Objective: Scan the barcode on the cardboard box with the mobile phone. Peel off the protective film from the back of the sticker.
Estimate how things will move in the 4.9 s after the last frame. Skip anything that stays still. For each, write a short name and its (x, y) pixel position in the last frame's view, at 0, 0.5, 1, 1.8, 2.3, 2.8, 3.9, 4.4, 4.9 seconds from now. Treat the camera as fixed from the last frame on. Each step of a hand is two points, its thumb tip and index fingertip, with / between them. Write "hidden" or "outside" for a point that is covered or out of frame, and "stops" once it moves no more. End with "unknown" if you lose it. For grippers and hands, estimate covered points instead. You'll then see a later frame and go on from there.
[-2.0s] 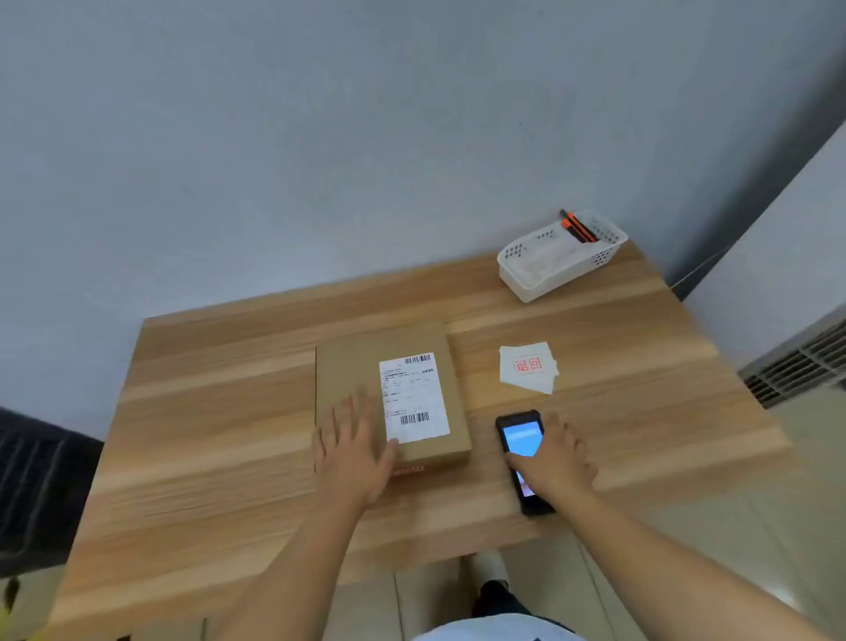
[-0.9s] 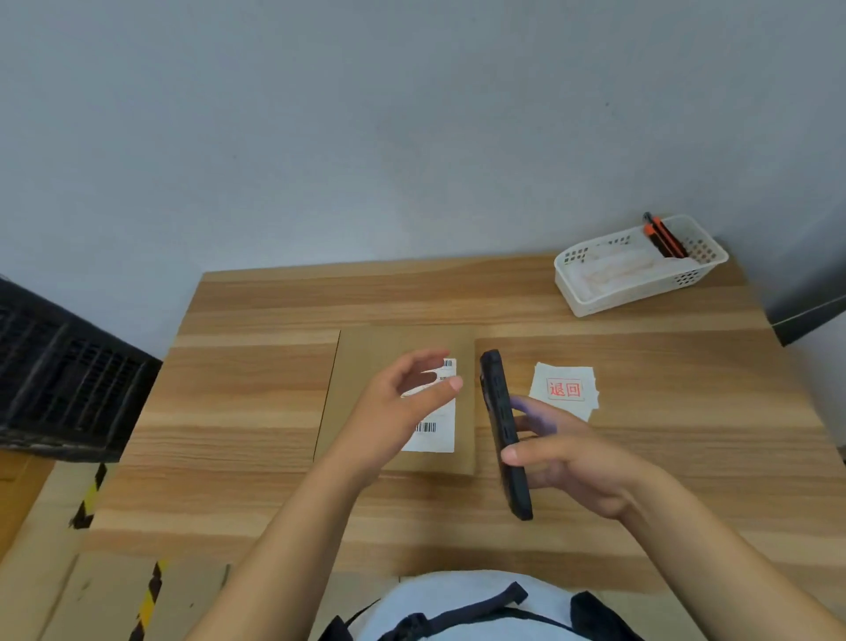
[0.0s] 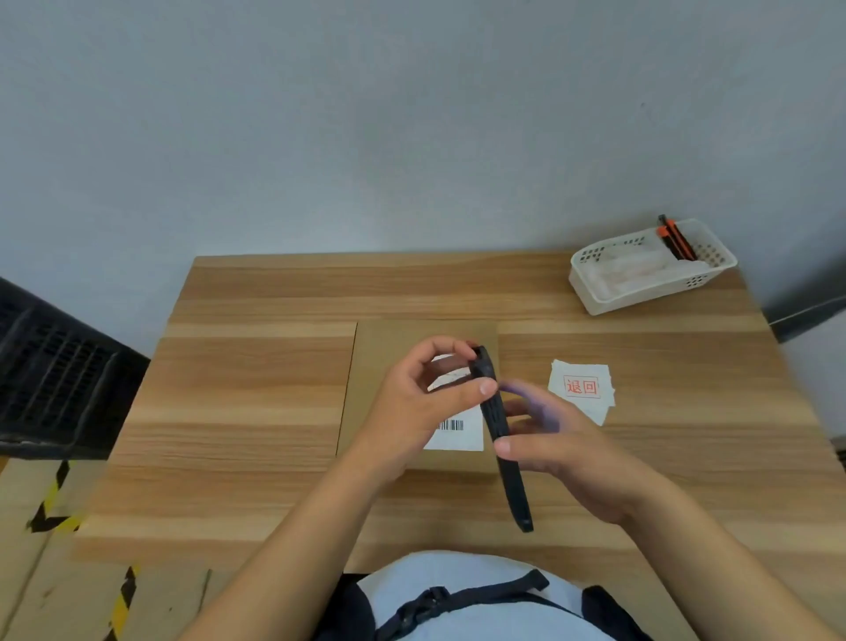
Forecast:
black mobile phone: (501, 437) (487, 435) (552, 476) (555, 499) (578, 514) (564, 490) stops
white sticker with red characters: (582, 386) (582, 386) (582, 386) (582, 386) (582, 386) (582, 386) (582, 386) (585, 388) (576, 364)
left hand: (489, 388)/(471, 364) (400, 401)/(412, 359) (400, 441)/(421, 392) (403, 443)/(421, 393) (405, 443)/(423, 393) (406, 442)/(423, 392) (398, 444)/(419, 395) (399, 445)/(421, 395) (458, 364)/(464, 333)
right hand: (496, 450)/(475, 382) (463, 464)/(469, 379) (521, 500)/(542, 450) (523, 526)/(554, 481) (545, 525)/(579, 491) (539, 478)/(575, 470) (610, 373)/(601, 357) (616, 373)/(607, 370) (621, 354)/(619, 347)

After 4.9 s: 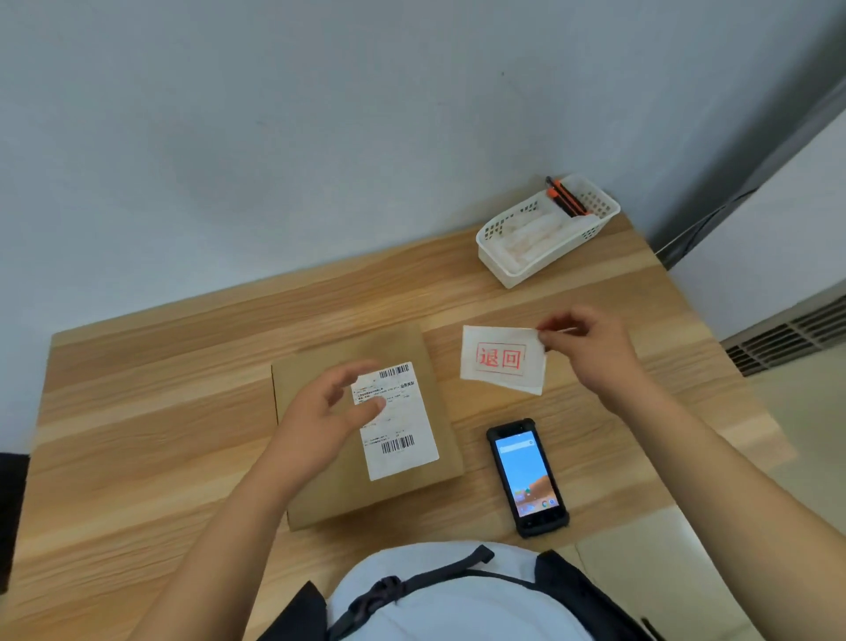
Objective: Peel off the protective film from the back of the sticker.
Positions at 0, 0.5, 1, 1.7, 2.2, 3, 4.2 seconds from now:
white sticker with red characters: (502, 358) (361, 412) (223, 411) (125, 462) (82, 499) (140, 595) (175, 590)
left hand: (385, 397)/(383, 361) (306, 422)/(308, 383) (151, 437)/(168, 376) (65, 479)/(90, 412) (61, 507)/(92, 436) (180, 622)/(183, 594) (210, 579)/(221, 579)
right hand: (541, 335)/(537, 330) (428, 372)/(425, 354) (327, 485)/(332, 453) (244, 520)/(239, 513) (193, 562)/(164, 572) (188, 632)/outside (210, 599)/(209, 625)

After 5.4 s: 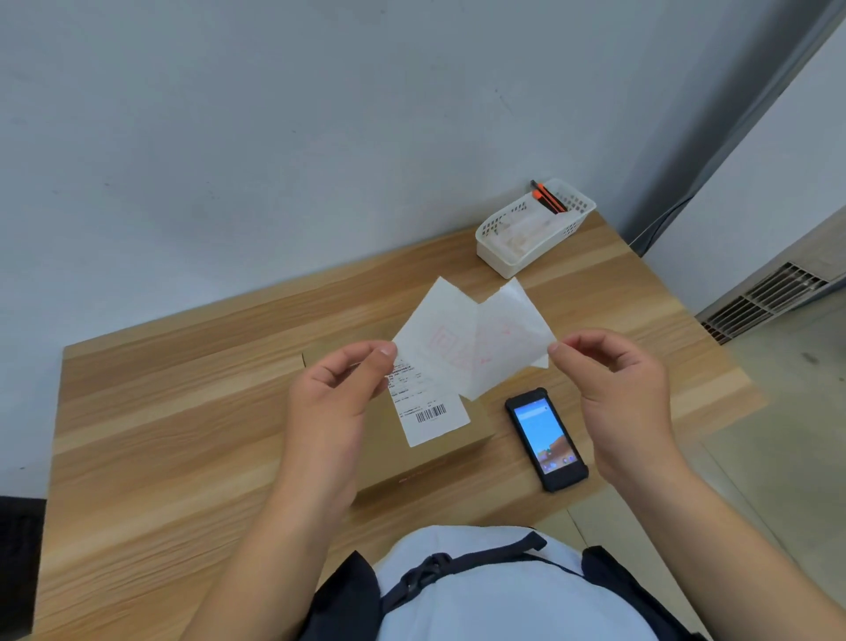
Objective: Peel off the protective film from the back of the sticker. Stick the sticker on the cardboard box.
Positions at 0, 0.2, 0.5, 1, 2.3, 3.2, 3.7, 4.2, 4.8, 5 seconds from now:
white sticker with red characters: (440, 336) (432, 314) (444, 307) (493, 281) (491, 342) (532, 330) (501, 343) (425, 353) (348, 386) (338, 372)
translucent sticker backing film: (512, 334) (511, 314) (540, 290) (572, 238) (535, 221) stops
left hand: (391, 346)/(397, 346) (382, 329)/(391, 329) (392, 323)/(401, 325) (463, 287)/(462, 290) (469, 353)/(458, 342) (549, 377)/(520, 323) (435, 351)/(446, 349) (386, 375)/(382, 367) (322, 404)/(312, 396) (313, 384)/(305, 373)
right hand: (548, 346)/(557, 346) (556, 316)/(564, 312) (586, 287)/(592, 285) (582, 228)/(580, 226) (516, 333)/(518, 340) (542, 341)/(546, 336) (540, 342)/(537, 339) (465, 351)/(462, 347) (389, 378)/(382, 371) (372, 362)/(376, 342)

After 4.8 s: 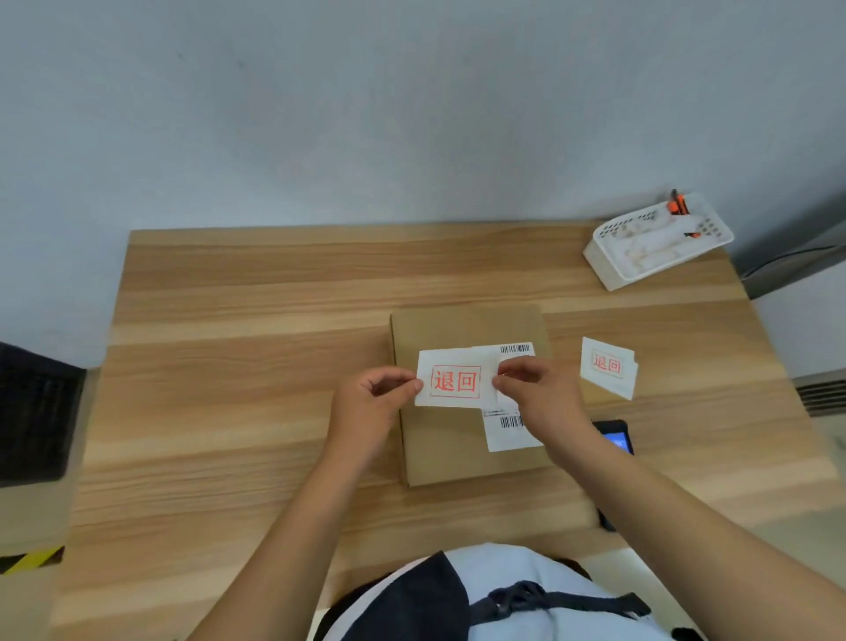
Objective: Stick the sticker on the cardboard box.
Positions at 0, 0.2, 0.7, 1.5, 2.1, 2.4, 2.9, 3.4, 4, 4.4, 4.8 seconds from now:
white sticker with red characters: (457, 378) (440, 356) (435, 340) stops
left hand: (420, 386)/(417, 378) (409, 360)/(402, 344) (407, 348)/(391, 337) (408, 347)/(395, 335) (408, 348)/(401, 339) (395, 342)/(395, 337) (412, 349)/(405, 311) (398, 351)/(386, 310) (410, 356)/(402, 317) (410, 375)/(400, 335) (412, 391)/(400, 348)
right hand: (498, 379)/(494, 370) (477, 354)/(484, 332) (464, 342)/(474, 325) (464, 343)/(472, 327) (472, 341)/(475, 328) (481, 338)/(486, 331) (466, 346)/(465, 312) (472, 342)/(470, 305) (469, 346)/(468, 311) (469, 346)/(467, 311) (468, 397)/(471, 358)

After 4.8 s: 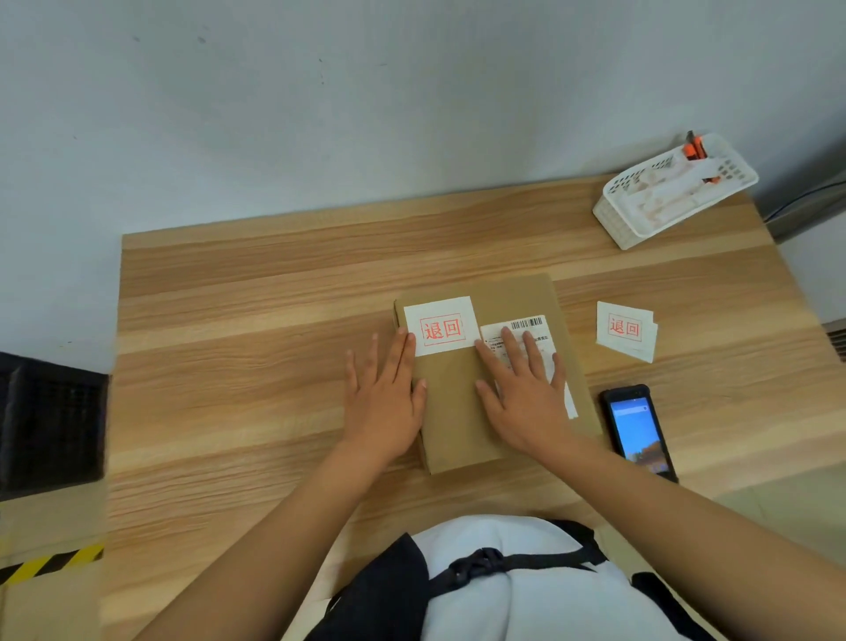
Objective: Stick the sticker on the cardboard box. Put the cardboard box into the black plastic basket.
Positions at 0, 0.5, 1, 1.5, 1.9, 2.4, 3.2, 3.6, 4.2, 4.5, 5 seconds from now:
brown cardboard box: (488, 371) (488, 371) (488, 371) (490, 370) (500, 385) (474, 414) outside outside outside outside outside
white sticker with red characters: (442, 325) (442, 325) (442, 325) (439, 326) (443, 344) (392, 386) outside outside outside outside outside
left hand: (422, 376)/(407, 333) (420, 375)/(399, 337) (435, 417)/(405, 391) (458, 428)/(439, 404) (477, 455)/(453, 428) (473, 533)/(428, 505) outside outside outside outside unknown
right hand: (481, 378)/(481, 337) (523, 388)/(530, 350) (596, 392)/(611, 362) (576, 396)/(573, 364) (591, 406)/(578, 370) (584, 423)/(567, 373) outside outside outside outside outside

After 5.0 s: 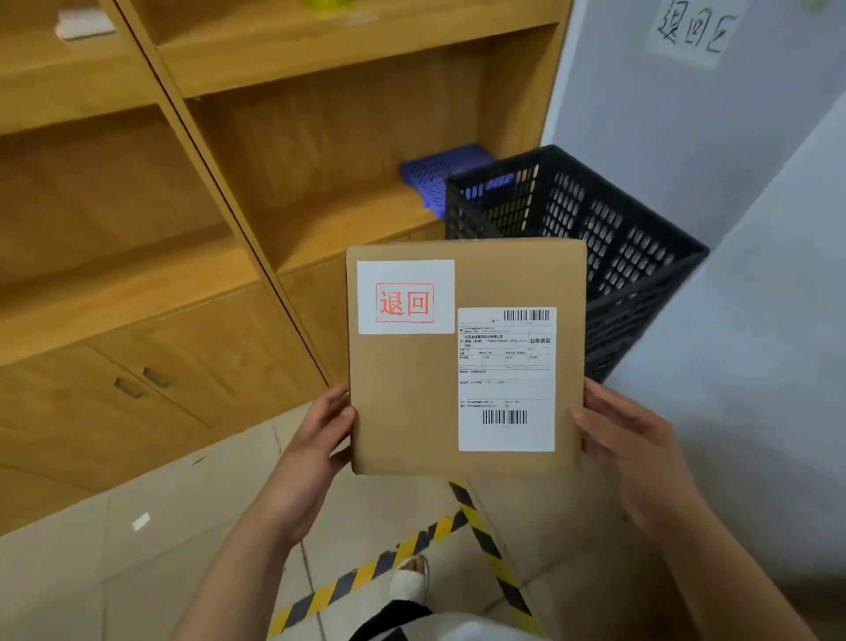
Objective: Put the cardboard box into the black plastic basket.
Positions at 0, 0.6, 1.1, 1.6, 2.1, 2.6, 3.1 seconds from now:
brown cardboard box: (467, 357) (459, 248) (536, 157) (570, 173) (560, 227) (554, 268) (557, 275)
white sticker with red characters: (406, 297) (427, 201) (518, 118) (567, 139) (564, 200) (561, 241) (565, 247)
left hand: (349, 405)/(359, 380) (388, 285)/(375, 233) (472, 168)/(472, 129) (529, 148)/(527, 150) (545, 189)/(535, 213) (546, 234)/(539, 251) (550, 235)/(543, 251)
right hand: (575, 411)/(570, 376) (528, 288)/(532, 265) (580, 197)/(597, 177) (607, 200)/(616, 194) (594, 232)/(579, 241) (581, 276)/(567, 284) (575, 275)/(580, 314)

